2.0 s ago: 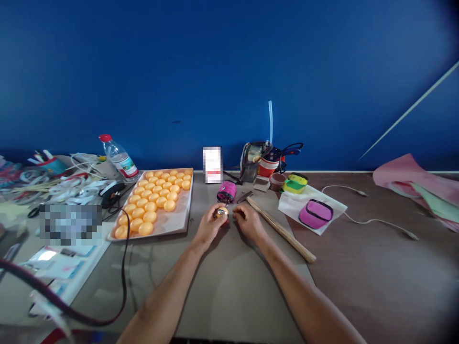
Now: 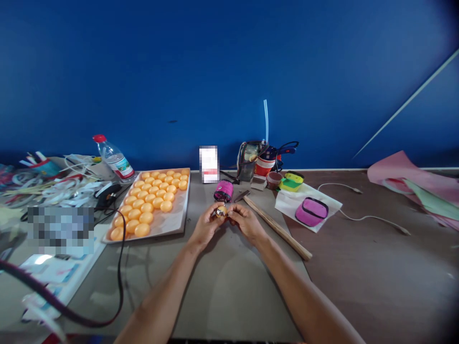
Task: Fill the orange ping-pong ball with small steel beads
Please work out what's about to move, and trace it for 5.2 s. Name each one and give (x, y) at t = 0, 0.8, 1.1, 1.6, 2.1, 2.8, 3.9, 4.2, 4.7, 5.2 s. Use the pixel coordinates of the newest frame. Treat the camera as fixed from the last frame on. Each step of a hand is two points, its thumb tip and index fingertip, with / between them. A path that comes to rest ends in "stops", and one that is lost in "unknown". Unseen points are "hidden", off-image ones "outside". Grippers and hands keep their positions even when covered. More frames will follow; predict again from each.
orange ping-pong ball with steel beads: (222, 211) (222, 212) (223, 213) (224, 215) (220, 212) (219, 211) (207, 209) stops
left hand: (226, 217)/(224, 205) (226, 218)/(225, 206) (227, 219)/(226, 206) (228, 220)/(227, 207) (222, 214)/(222, 204) (220, 214)/(222, 207) (204, 203)/(208, 201) stops
right hand: (228, 212)/(229, 214) (227, 215)/(228, 217) (227, 216)/(228, 217) (225, 215)/(229, 215) (229, 214)/(232, 214) (227, 216)/(230, 216) (223, 224)/(217, 219) (223, 223)/(216, 218) (221, 222)/(217, 223) (230, 216)/(225, 218)

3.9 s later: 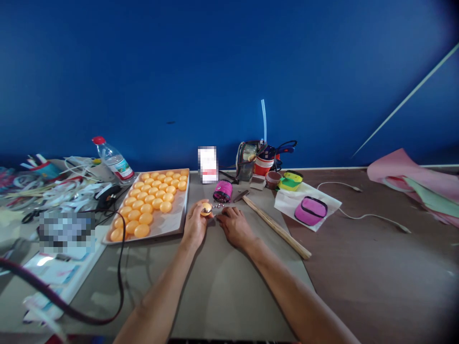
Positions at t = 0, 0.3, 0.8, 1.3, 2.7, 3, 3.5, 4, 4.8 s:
orange ping-pong ball with steel beads: (206, 209) (206, 209) (207, 210) (209, 211) (219, 220) (219, 219) stops
left hand: (203, 203)/(207, 202) (204, 203)/(208, 202) (204, 203)/(209, 202) (205, 204)/(209, 203) (226, 220)/(226, 221) (226, 219)/(225, 222) (224, 218)/(225, 220) (224, 216)/(225, 221) (216, 210)/(220, 209)
right hand: (222, 224)/(216, 219) (222, 223)/(216, 218) (220, 222)/(216, 223) (229, 216)/(224, 218) (229, 215)/(225, 218) (228, 215)/(224, 218) (229, 216)/(224, 219) (227, 215)/(222, 213) (228, 211)/(230, 212)

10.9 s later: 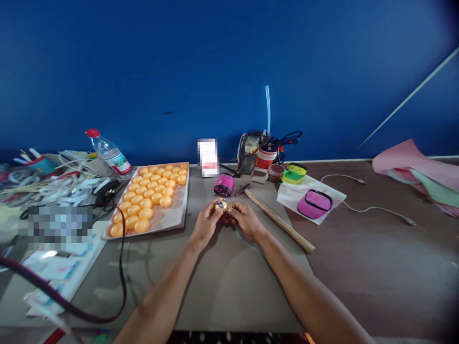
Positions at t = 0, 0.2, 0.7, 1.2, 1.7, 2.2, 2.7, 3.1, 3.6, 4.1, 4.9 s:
orange ping-pong ball with steel beads: (222, 205) (221, 205) (221, 205) (217, 206) (216, 205) (214, 203) (215, 204) (216, 203) (215, 205) (217, 202) (209, 199)
wooden-handled hammer: (275, 217) (275, 217) (275, 217) (275, 217) (276, 217) (260, 215) (258, 219) (259, 217) (257, 222) (259, 217) (281, 217)
right hand: (226, 208)/(229, 213) (225, 209)/(228, 213) (230, 204)/(232, 208) (250, 199)/(249, 195) (259, 202)/(257, 200) (241, 204)/(240, 205) (236, 207)/(238, 212) (237, 205)/(239, 210) (237, 206)/(239, 212) (235, 205)/(238, 212) (261, 198)/(262, 195)

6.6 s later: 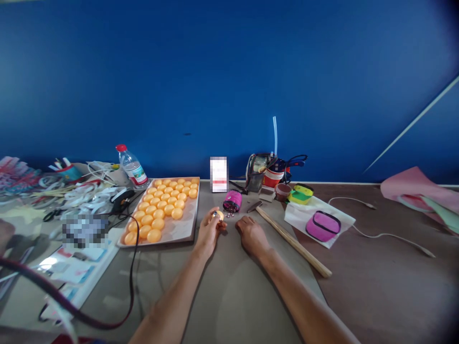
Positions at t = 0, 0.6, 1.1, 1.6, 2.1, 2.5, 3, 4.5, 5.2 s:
orange ping-pong ball with steel beads: (219, 216) (224, 217) (229, 218) (232, 220) stops
left hand: (221, 214)/(218, 208) (225, 218)/(223, 208) (229, 220)/(228, 212) (234, 224)/(230, 216) stops
right hand: (241, 227)/(237, 231) (240, 220)/(241, 224) (238, 223)/(240, 222) (239, 221)/(240, 221) (237, 223)/(238, 224) (237, 223)/(238, 224) (237, 224)/(238, 224) (236, 226)/(238, 226) (239, 223)/(243, 224)

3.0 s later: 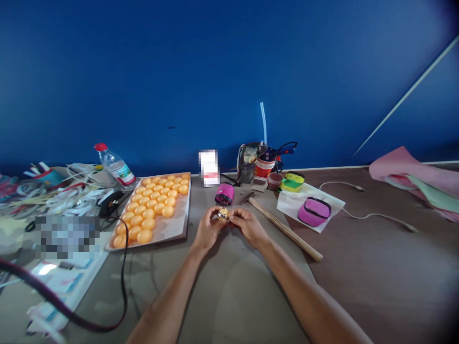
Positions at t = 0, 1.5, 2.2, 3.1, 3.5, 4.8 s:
orange ping-pong ball with steel beads: (223, 214) (224, 216) (225, 214) (211, 211) (211, 213) (215, 212)
left hand: (227, 218)/(222, 211) (228, 222)/(223, 213) (227, 220)/(223, 210) (207, 206)/(213, 207) (207, 207)/(217, 208) (213, 213)/(214, 205)
right hand: (228, 217)/(230, 218) (228, 220)/(230, 220) (230, 217)/(235, 217) (231, 215)/(234, 216) (231, 216)/(233, 216) (229, 223)/(222, 209)

